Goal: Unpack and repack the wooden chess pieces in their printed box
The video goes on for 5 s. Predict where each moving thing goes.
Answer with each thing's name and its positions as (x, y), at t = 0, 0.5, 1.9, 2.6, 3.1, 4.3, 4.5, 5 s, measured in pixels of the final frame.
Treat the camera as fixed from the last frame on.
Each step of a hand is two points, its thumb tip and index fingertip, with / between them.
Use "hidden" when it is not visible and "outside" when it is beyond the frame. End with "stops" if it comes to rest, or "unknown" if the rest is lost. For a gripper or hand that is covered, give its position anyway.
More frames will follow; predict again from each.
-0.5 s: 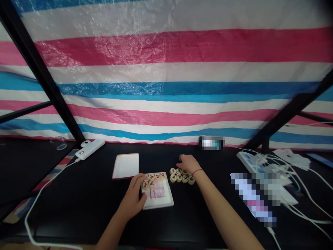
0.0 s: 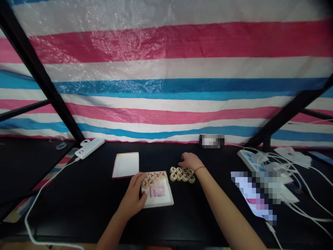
round wooden piece, red character: (182, 161) (181, 160) (169, 181) (160, 184) (157, 182) stops
round wooden piece, red character: (190, 166) (190, 166) (190, 166) (190, 166) (190, 166) (169, 171) (175, 168) (174, 170)
round wooden piece, red character: hidden hidden hidden hidden hidden (165, 173) (163, 177) (164, 183)
left hand: (141, 193)/(147, 176) (142, 191)/(147, 176) (160, 187)/(162, 178) (159, 186)/(159, 173) (159, 185)/(160, 173) (165, 174)/(168, 166) (164, 179)/(166, 176) (164, 185)/(164, 176)
right hand: (180, 164)/(182, 161) (182, 165)/(181, 162) (170, 183)/(169, 179) (165, 188)/(161, 188) (178, 177)/(174, 176) (165, 170)/(167, 168) (175, 167)/(176, 166) (174, 170)/(173, 171)

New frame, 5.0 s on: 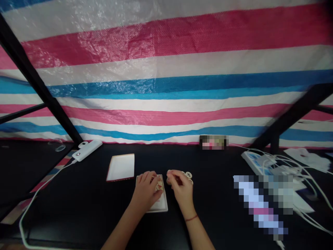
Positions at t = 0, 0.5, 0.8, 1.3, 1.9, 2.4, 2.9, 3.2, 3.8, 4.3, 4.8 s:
white square chess box tray: (152, 194) (152, 194) (152, 194) (152, 194) (152, 194) (152, 194) (152, 194) (152, 188) (153, 182) stops
round wooden piece, red character: (170, 174) (159, 185) (152, 188) (150, 182) stops
round wooden piece, black character: (169, 173) (169, 173) (169, 173) (170, 173) (166, 170) (144, 185) (158, 177) (158, 176) (150, 179) (144, 183) (143, 182)
round wooden piece, black character: hidden hidden hidden hidden hidden (140, 188) (139, 196) (141, 190) (142, 184) hidden hidden
left hand: (159, 188)/(160, 179) (158, 188)/(161, 176) (159, 189)/(161, 175) (155, 188)/(156, 174) (134, 187)/(137, 182) (141, 193)/(142, 185) (140, 199)/(142, 196) (143, 191)/(146, 186) (143, 188)/(147, 180) (143, 190)/(146, 176) (144, 186)/(146, 180)
right hand: (169, 174)/(169, 175) (162, 187)/(158, 183) (161, 188)/(158, 192) (168, 172)/(168, 167) (163, 168)/(164, 168) (140, 187)/(141, 185) (156, 178)/(157, 175) (158, 177)/(156, 175) (153, 183)/(149, 177) (146, 189)/(142, 188) (176, 174)/(172, 169)

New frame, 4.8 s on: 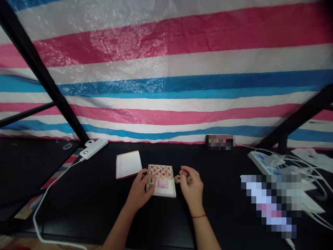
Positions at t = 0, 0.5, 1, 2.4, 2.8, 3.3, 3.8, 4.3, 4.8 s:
round wooden piece, black character: (182, 170) (182, 168) (181, 166) (171, 176) (165, 178) (159, 184) (157, 181) stops
left hand: (152, 184)/(154, 178) (151, 185)/(154, 177) (152, 185)/(154, 176) (157, 185)/(160, 183) (157, 185)/(159, 185) (151, 177)/(155, 176) (151, 176)/(154, 176) (151, 178)/(154, 174) (153, 178)/(154, 172)
right hand: (185, 173)/(181, 168) (187, 168)/(184, 164) (180, 173)/(178, 169) (171, 180)/(170, 173) (168, 180)/(167, 179) (160, 187)/(158, 187) (153, 195)/(155, 198) (158, 189)/(157, 190) (191, 171)/(191, 169)

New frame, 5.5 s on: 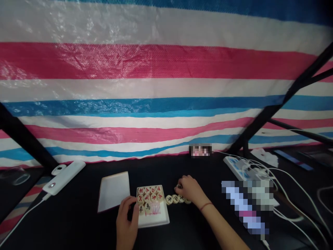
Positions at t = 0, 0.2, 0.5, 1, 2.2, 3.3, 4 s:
round wooden piece, black character: (180, 186) (177, 187) (172, 184) (160, 194) (164, 199) (154, 206) (155, 205)
round wooden piece, black character: hidden hidden hidden (157, 197) (153, 208) hidden hidden
left hand: (136, 205)/(137, 201) (134, 207)/(136, 204) (139, 211)/(142, 209) (159, 201)/(160, 187) (157, 210)/(158, 203) (146, 214)/(156, 194) (147, 213)/(156, 194)
right hand: (177, 188)/(180, 189) (176, 186)/(176, 187) (172, 183)/(171, 182) (159, 195)/(156, 192) (164, 201)/(159, 194) (157, 212)/(157, 213) (183, 183)/(185, 174)

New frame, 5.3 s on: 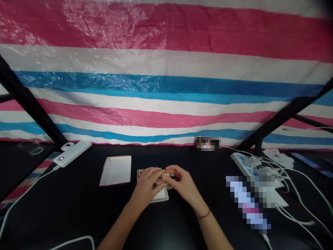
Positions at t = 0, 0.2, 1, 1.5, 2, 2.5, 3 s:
round wooden piece, black character: (166, 176) (162, 172) (171, 173) (184, 214) (172, 198) (163, 186) (161, 185)
round wooden piece, black character: (163, 178) (158, 174) (161, 186) (160, 185) (160, 185) hidden hidden
left hand: (163, 182)/(165, 172) (159, 177)/(161, 171) (161, 188)/(163, 184) (152, 179)/(157, 176) (196, 237)/(193, 225) (161, 188)/(164, 186) (158, 187)/(159, 175)
right hand: (163, 177)/(165, 171) (160, 174)/(161, 168) (170, 170)/(168, 171) (168, 176)/(165, 175) (184, 168)/(181, 168) (181, 171)/(178, 172) (175, 191)/(168, 184)

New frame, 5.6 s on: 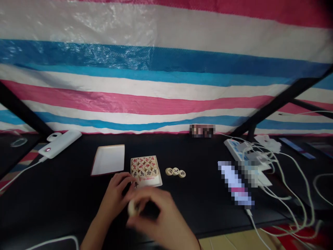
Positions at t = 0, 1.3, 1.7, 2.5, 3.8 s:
round wooden piece, black character: (133, 207) (136, 184) stops
round wooden piece, black character: (169, 172) (169, 172) (168, 172) (155, 176) (165, 176)
round wooden piece, black character: hidden hidden hidden (151, 176) (145, 182)
left hand: (133, 184)/(136, 180) (131, 181)/(134, 171) (127, 132)/(125, 122) (151, 182)/(156, 173) (145, 187)/(147, 184)
right hand: (138, 232)/(137, 217) (150, 183)/(143, 181) (171, 175)/(164, 169) (154, 179)/(154, 172) (162, 177)/(163, 172)

